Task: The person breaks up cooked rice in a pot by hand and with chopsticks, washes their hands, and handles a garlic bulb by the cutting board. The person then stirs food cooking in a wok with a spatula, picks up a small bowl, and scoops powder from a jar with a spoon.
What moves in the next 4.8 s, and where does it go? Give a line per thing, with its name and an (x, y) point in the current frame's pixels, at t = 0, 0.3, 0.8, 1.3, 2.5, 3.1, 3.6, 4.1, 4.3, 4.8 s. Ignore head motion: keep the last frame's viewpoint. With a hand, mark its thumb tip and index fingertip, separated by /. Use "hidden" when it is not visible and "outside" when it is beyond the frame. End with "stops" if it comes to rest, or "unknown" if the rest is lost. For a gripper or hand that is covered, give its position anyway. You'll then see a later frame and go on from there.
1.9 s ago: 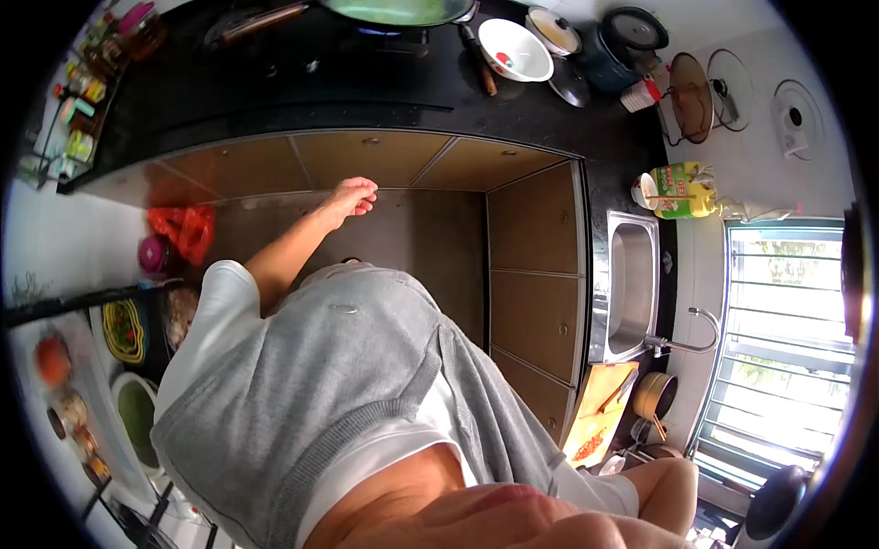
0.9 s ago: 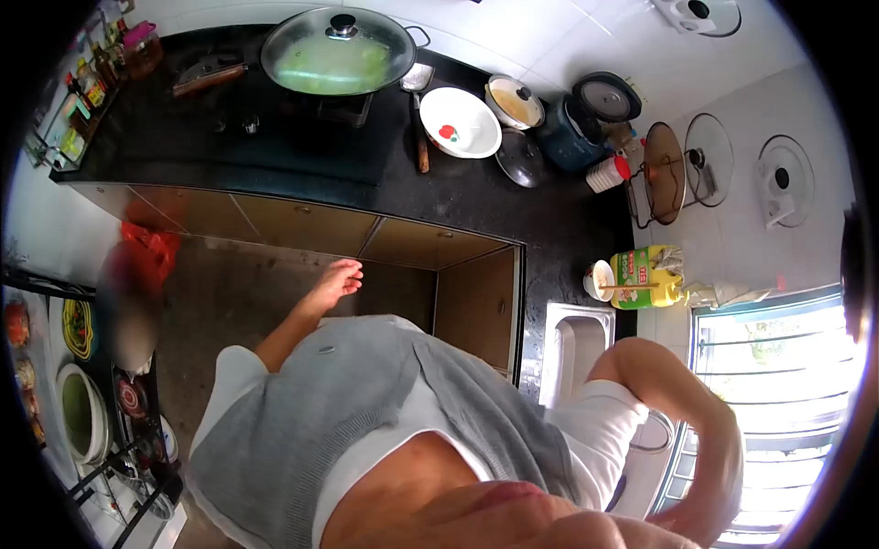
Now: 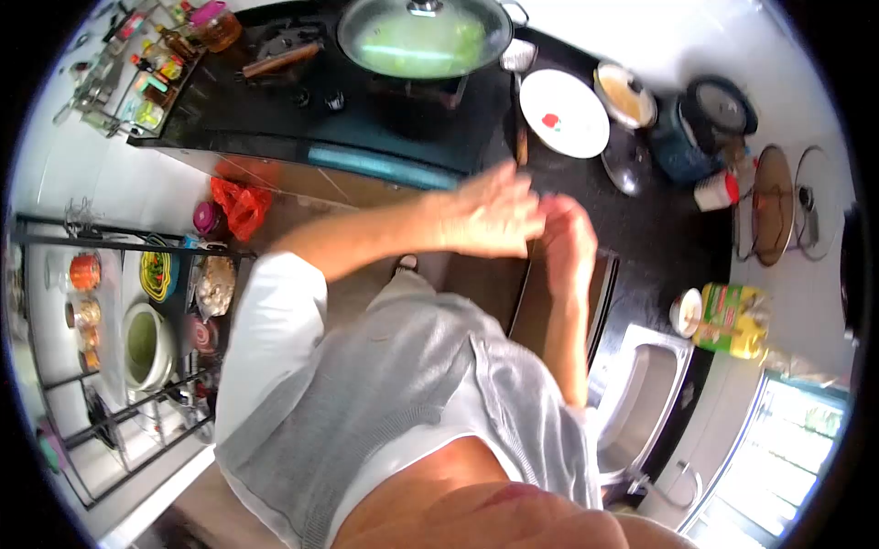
left hand: (514, 247)/(527, 221) (485, 174)/(516, 164) (472, 202)/(464, 197) (533, 289)/(524, 287) (538, 381)/(534, 378) (531, 378)/(528, 374) (526, 381)/(524, 375) (521, 364)/(520, 357) (518, 352)/(520, 347) (432, 262)/(436, 268)
right hand: (578, 215)/(555, 200) (541, 208)/(547, 196) (499, 235)/(515, 210) (536, 332)/(556, 311) (559, 411)/(578, 367) (559, 385)/(571, 360) (525, 364)/(535, 332) (492, 320)/(507, 305) (486, 300)/(499, 288) (529, 220)/(524, 226)

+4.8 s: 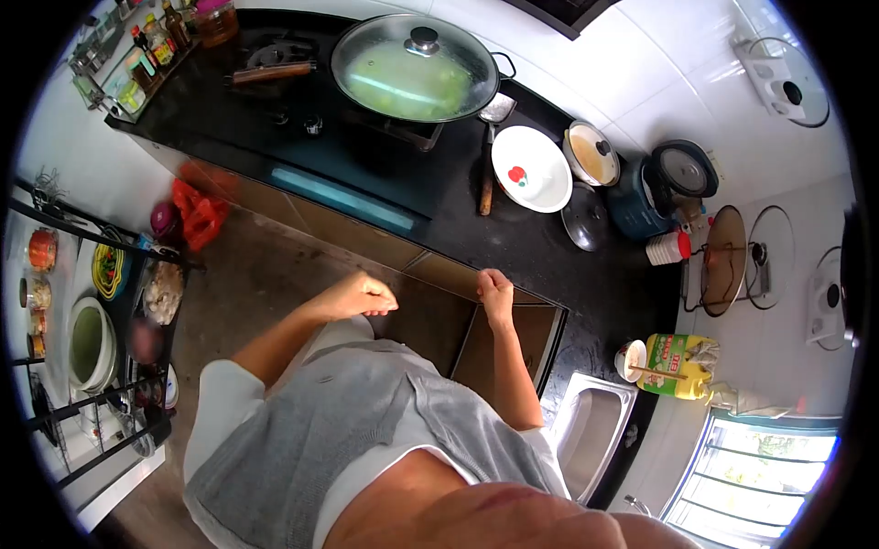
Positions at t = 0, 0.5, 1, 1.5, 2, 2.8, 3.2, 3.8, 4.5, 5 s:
large glass wok lid with black knob: (415, 67) (415, 67) (415, 67) (421, 68) (431, 56) (573, 330) (578, 331) (575, 310) stops
metal spatula with wooden handle: (489, 154) (489, 154) (489, 154) (489, 154) (489, 154) (489, 154) (489, 154) (489, 154) (495, 133) (552, 160)
left hand: (392, 305)/(395, 311) (349, 268)/(343, 271) (377, 30)/(386, 15) (443, 47)/(433, 30) (462, 25)/(452, 9) (597, 341)/(602, 325) (598, 344)/(604, 332) (515, 227)/(506, 205) (482, 185)/(474, 176) (534, 214)/(528, 233)
right hand: (486, 270)/(480, 276) (477, 240)/(478, 236) (475, 240)/(478, 236) (471, 239)/(478, 235) (467, 237)/(475, 235) (537, 440)/(538, 437) (558, 441)/(558, 437) (569, 373)/(569, 368) (509, 295)/(512, 284) (523, 199)/(534, 186)

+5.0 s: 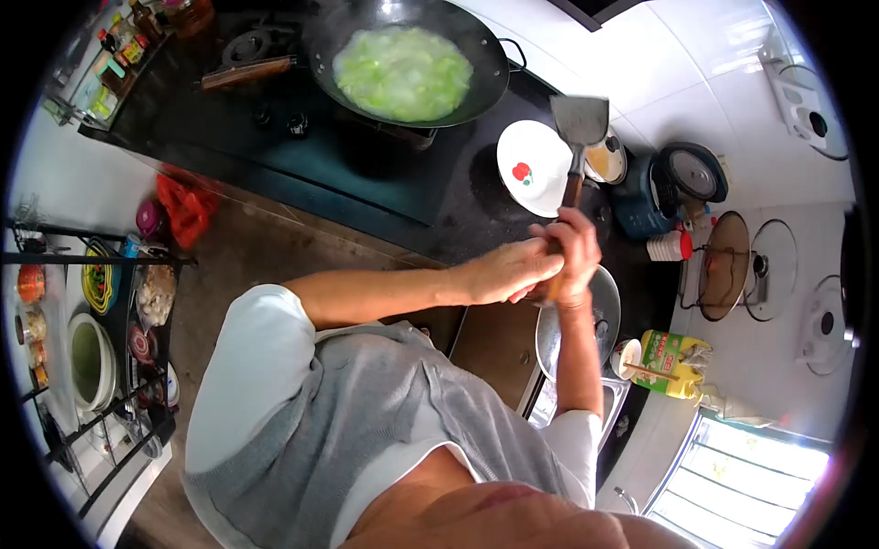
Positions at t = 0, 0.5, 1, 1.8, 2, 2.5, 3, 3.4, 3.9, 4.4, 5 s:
metal spatula with wooden handle: (573, 189) (502, 39) (440, 55) (399, 96) (415, 87) (480, 26) (445, 58) (464, 63) (427, 163) (394, 171) (394, 171)
left hand: (552, 264)/(543, 278) (290, 282)/(295, 286) (261, 308)/(267, 311) (286, 269)/(291, 270) (288, 282)/(292, 283) (298, 300)/(303, 300) (308, 307)/(313, 306) (317, 298)/(321, 298) (284, 358)/(289, 356) (206, 475)/(205, 470) (190, 495)/(189, 498)
right hand: (538, 232)/(552, 222) (507, 41)/(502, 27) (459, 44)/(461, 40) (432, 144)/(407, 121) (434, 120)/(423, 111) (493, 33)/(490, 21) (487, 45)/(489, 42) (500, 81)/(492, 75) (471, 156)/(431, 145) (194, 402)/(205, 391) (178, 375)/(181, 369)

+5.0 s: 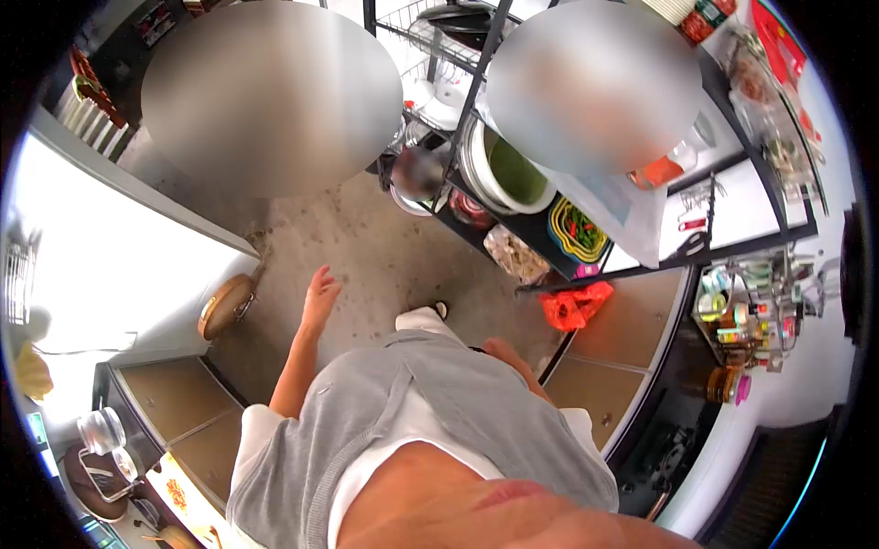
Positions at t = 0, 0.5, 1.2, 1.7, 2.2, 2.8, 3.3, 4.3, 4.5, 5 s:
small plain white bowl: hidden hidden hidden hidden (419, 135) (520, 365) (565, 498) (595, 523) (592, 521) (590, 513)
left hand: (337, 284)/(328, 265) (404, 130)/(400, 109) (452, 122)/(452, 98) (415, 86)/(413, 62) (393, 137)/(412, 120) (502, 342)/(529, 343) (565, 484)/(578, 482) (594, 519)/(599, 513) (589, 518)/(596, 509) (585, 513)/(593, 501)
right hand: (484, 347)/(485, 347) (501, 337)/(502, 341) (384, 358)/(382, 358) (393, 366)/(388, 369) (461, 325)/(459, 332) outside outside outside outside outside

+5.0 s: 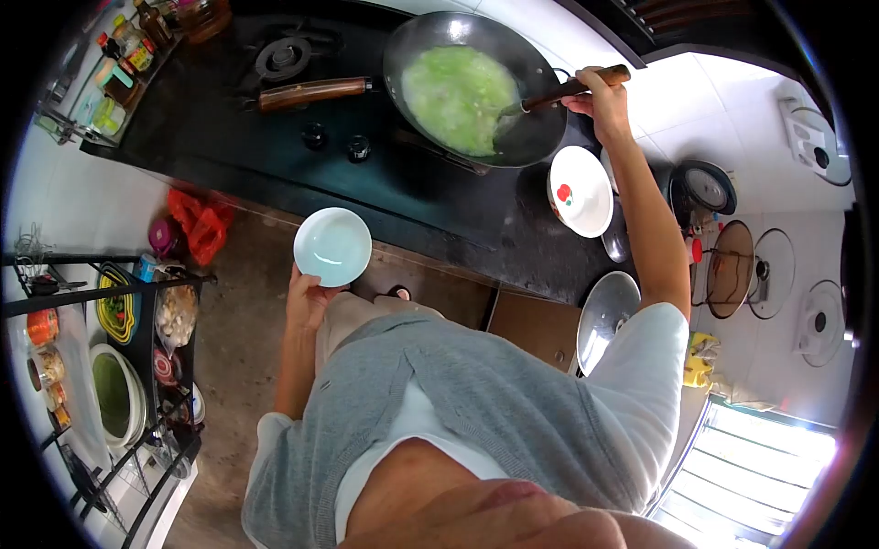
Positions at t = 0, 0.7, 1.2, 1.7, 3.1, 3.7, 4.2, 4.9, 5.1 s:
metal spatula with wooden handle: (549, 97) (492, 81) (542, 62) (511, 90) (550, 139) (579, 140) (564, 145) (551, 127) (460, 139)
small plain white bowl: (332, 247) (321, 232) (319, 220) (315, 225) (301, 173) (352, 163) (349, 177) (387, 160) (399, 157)
left hand: (320, 279)/(315, 246) (301, 259)/(305, 229) (296, 244)/(302, 216) (290, 247)/(296, 218) (264, 199)/(281, 169) (313, 186)/(326, 156) (312, 198)/(324, 169) (349, 175)/(361, 148) (357, 166)/(373, 139)
right hand: (584, 73)/(578, 75) (511, 100)/(509, 85) (552, 86)/(557, 71) (555, 104)/(555, 91) (599, 160)/(598, 155) (647, 174)/(642, 168) (613, 162)/(611, 157) (685, 194)/(673, 177) (681, 254)/(676, 216)

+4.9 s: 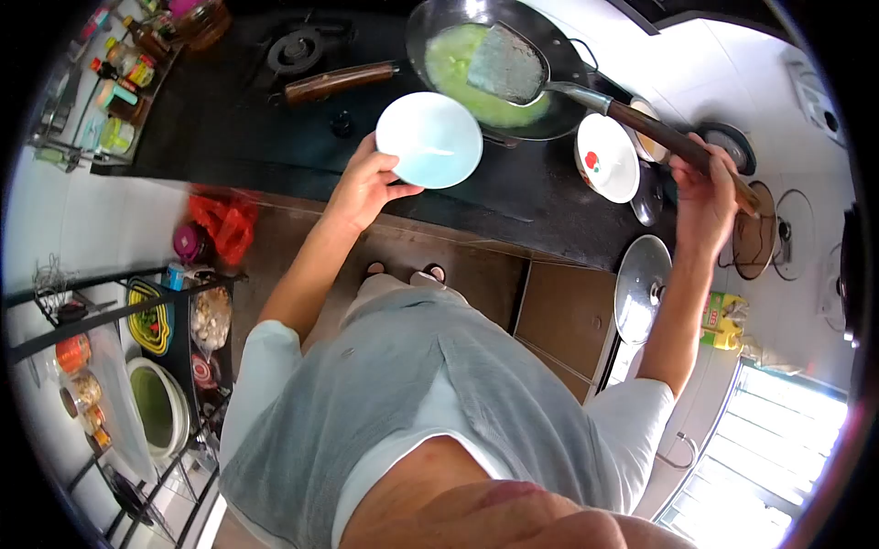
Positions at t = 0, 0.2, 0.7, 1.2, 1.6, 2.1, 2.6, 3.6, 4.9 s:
metal spatula with wooden handle: (602, 104) (586, 130) (662, 86) hidden hidden hidden hidden (572, 47) (498, 105)
small plain white bowl: (429, 140) (444, 137) (450, 130) (469, 71) (611, 4) hidden (599, 125) (283, 128) (306, 123)
left hand: (394, 158)/(399, 130) (403, 148)/(411, 121) (331, 145)/(378, 68) (178, 442)/(195, 12) unknown
right hand: (716, 161)/(703, 145) (721, 218)/(715, 184) (760, 183)/(751, 166) (691, 136)/(687, 127) (694, 132)/(694, 121) (694, 135)/(692, 125) (693, 134)/(691, 122) (599, 48)/(601, 45) (492, 156)/(507, 134)

